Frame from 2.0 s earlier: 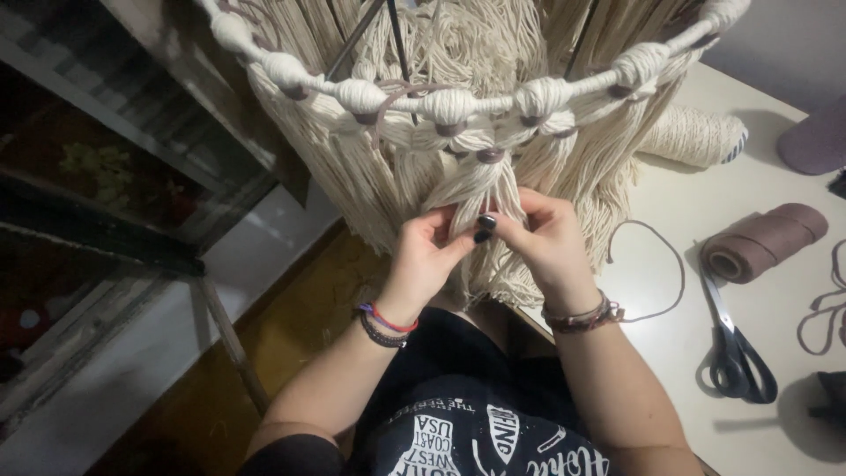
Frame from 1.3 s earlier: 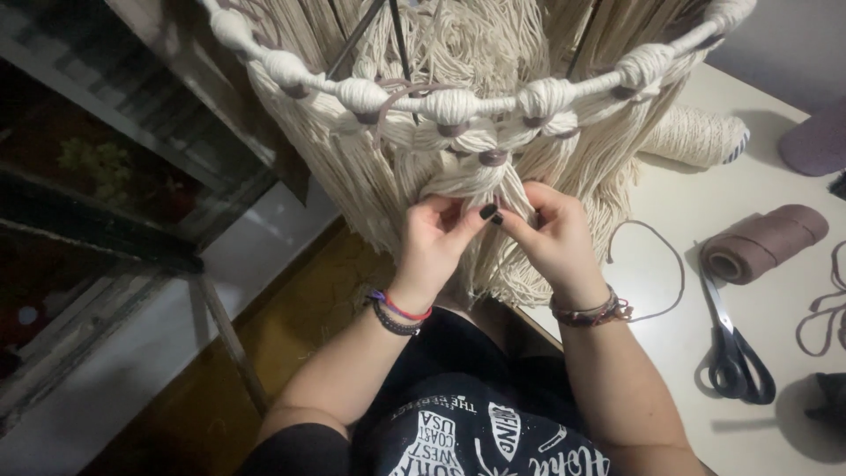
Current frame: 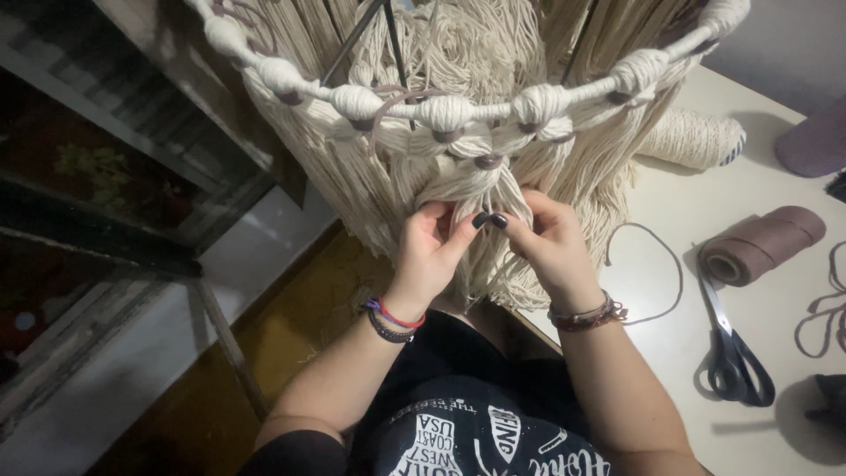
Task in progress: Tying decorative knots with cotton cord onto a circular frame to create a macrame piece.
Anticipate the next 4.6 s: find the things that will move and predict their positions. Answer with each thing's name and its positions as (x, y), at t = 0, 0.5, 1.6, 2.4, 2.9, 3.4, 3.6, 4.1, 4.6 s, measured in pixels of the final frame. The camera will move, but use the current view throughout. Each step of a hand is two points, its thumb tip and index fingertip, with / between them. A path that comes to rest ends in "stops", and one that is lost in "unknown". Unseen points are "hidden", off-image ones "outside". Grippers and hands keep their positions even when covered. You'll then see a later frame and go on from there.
left hand: (481, 213)/(472, 214) (482, 209)/(472, 216) (465, 227)/(469, 221) (487, 219)/(474, 207) (479, 220)/(470, 209) (493, 234)/(485, 219) (479, 228)/(471, 219) (492, 232)/(486, 228) (479, 228)/(475, 218)
right hand: (491, 214)/(501, 221) (482, 208)/(491, 200) (582, 234)/(579, 230) (494, 213)/(499, 208) (493, 209)/(494, 207) (489, 223)/(494, 222) (489, 213)/(494, 210) (498, 223)/(498, 205) (493, 223)/(497, 220)

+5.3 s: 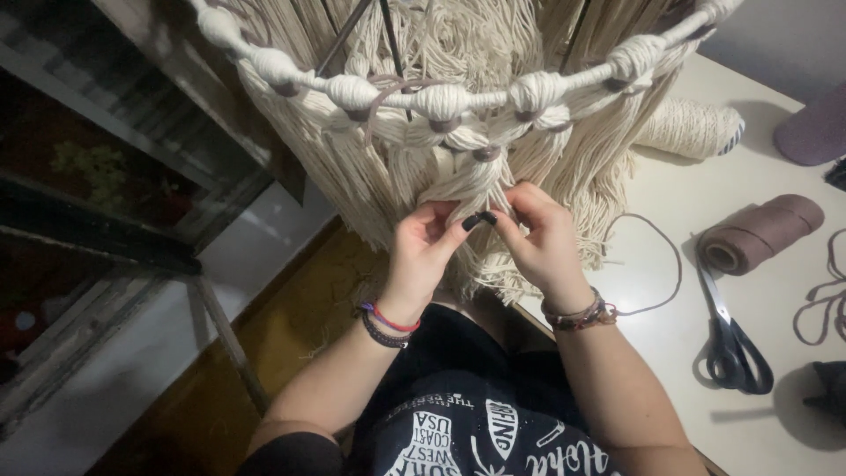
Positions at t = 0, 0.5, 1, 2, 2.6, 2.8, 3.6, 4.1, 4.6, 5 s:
left hand: (477, 214)/(471, 207) (481, 224)/(490, 219) (503, 224)/(490, 201) (479, 215)/(477, 202) (475, 220)/(471, 208) (479, 227)/(470, 208) (482, 229)/(481, 221) (472, 223)/(469, 212) (484, 231)/(481, 220) (474, 226)/(474, 210)
right hand: (488, 211)/(491, 213) (502, 222)/(507, 206) (482, 212)/(491, 212) (484, 223)/(487, 212) (488, 222)/(494, 223) (484, 218)/(487, 211) (504, 216)/(503, 210) (497, 211)/(499, 212) (483, 217)/(493, 221) (500, 215)/(496, 214)

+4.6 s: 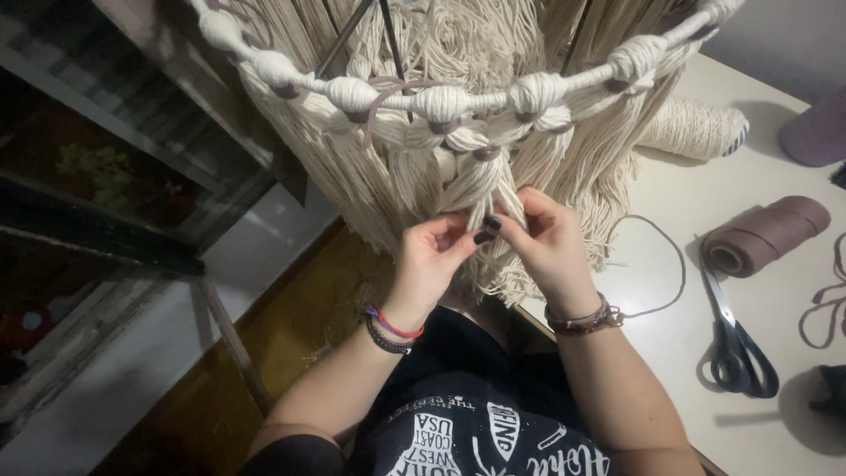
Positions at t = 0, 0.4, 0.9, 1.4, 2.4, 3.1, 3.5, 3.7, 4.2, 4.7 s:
right hand: (483, 218)/(492, 222) (499, 216)/(495, 215) (484, 214)/(494, 221) (500, 219)/(503, 211) (481, 225)/(491, 219) (489, 225)/(496, 215) (491, 224)/(500, 231) (492, 225)/(498, 229) (484, 225)/(499, 231) (486, 227)/(489, 223)

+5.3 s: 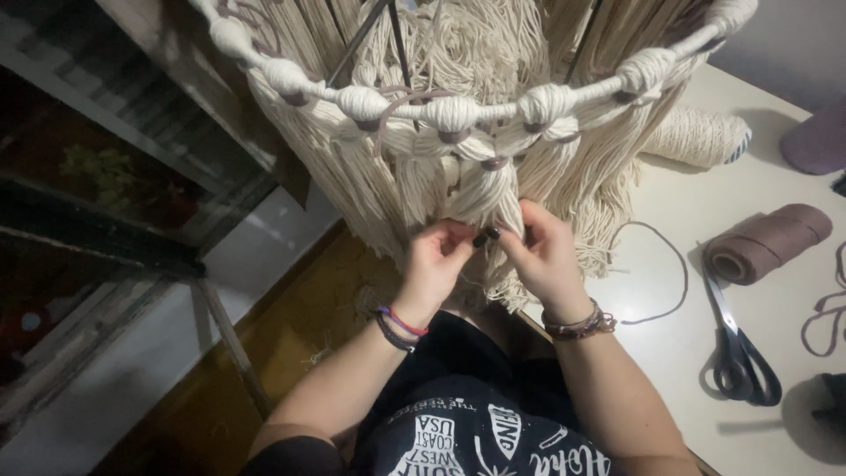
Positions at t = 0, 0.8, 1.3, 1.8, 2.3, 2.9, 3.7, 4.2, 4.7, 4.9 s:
bundle of cream cotton cords: (489, 202) (464, 209) (431, 171) (456, 205) (459, 196) (455, 188) (458, 182) (464, 188) stops
left hand: (472, 238)/(474, 230) (447, 265)/(455, 269) (393, 183)/(385, 176) (503, 135)/(501, 126) (502, 104)/(500, 113) (495, 123)/(497, 120) (501, 110)/(487, 120) (498, 96)/(490, 116) (502, 97)/(502, 112) (493, 101)/(495, 120)
right hand: (487, 225)/(497, 227) (525, 269)/(523, 262) (494, 224)/(523, 185) (484, 202)/(507, 179) (479, 201)/(509, 174) (476, 198)/(503, 166) (489, 166)/(486, 152) (494, 171)/(494, 176) (482, 173)/(475, 176) (484, 171)/(474, 188)

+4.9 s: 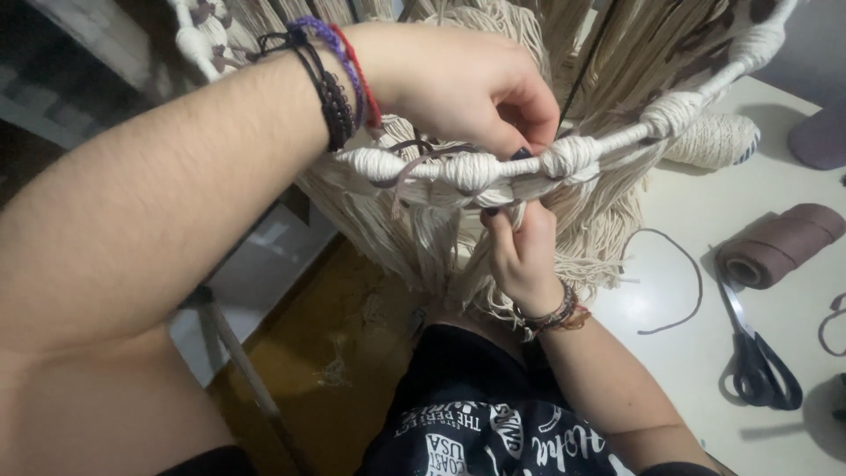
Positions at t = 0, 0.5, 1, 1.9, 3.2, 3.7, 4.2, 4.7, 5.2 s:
bundle of cream cotton cords: (486, 246) (489, 249) (504, 257) (543, 283) (521, 270) (526, 267) (523, 257) (524, 257) (513, 243)
left hand: (513, 150)/(515, 168) (517, 149)/(512, 163) (501, 94)/(552, 91) (487, 254)/(499, 219) (519, 243)/(553, 228) (519, 241)/(553, 230) (520, 239)/(551, 234) (521, 242)/(552, 236) (527, 220)/(471, 178)
right hand: (499, 205)/(489, 221) (501, 203)/(493, 216) (500, 237)/(506, 213) (546, 280)/(563, 242) (540, 145)/(515, 155) (530, 150)/(496, 164) (522, 155)/(513, 163) (525, 155)/(513, 160) (521, 164)/(501, 163)

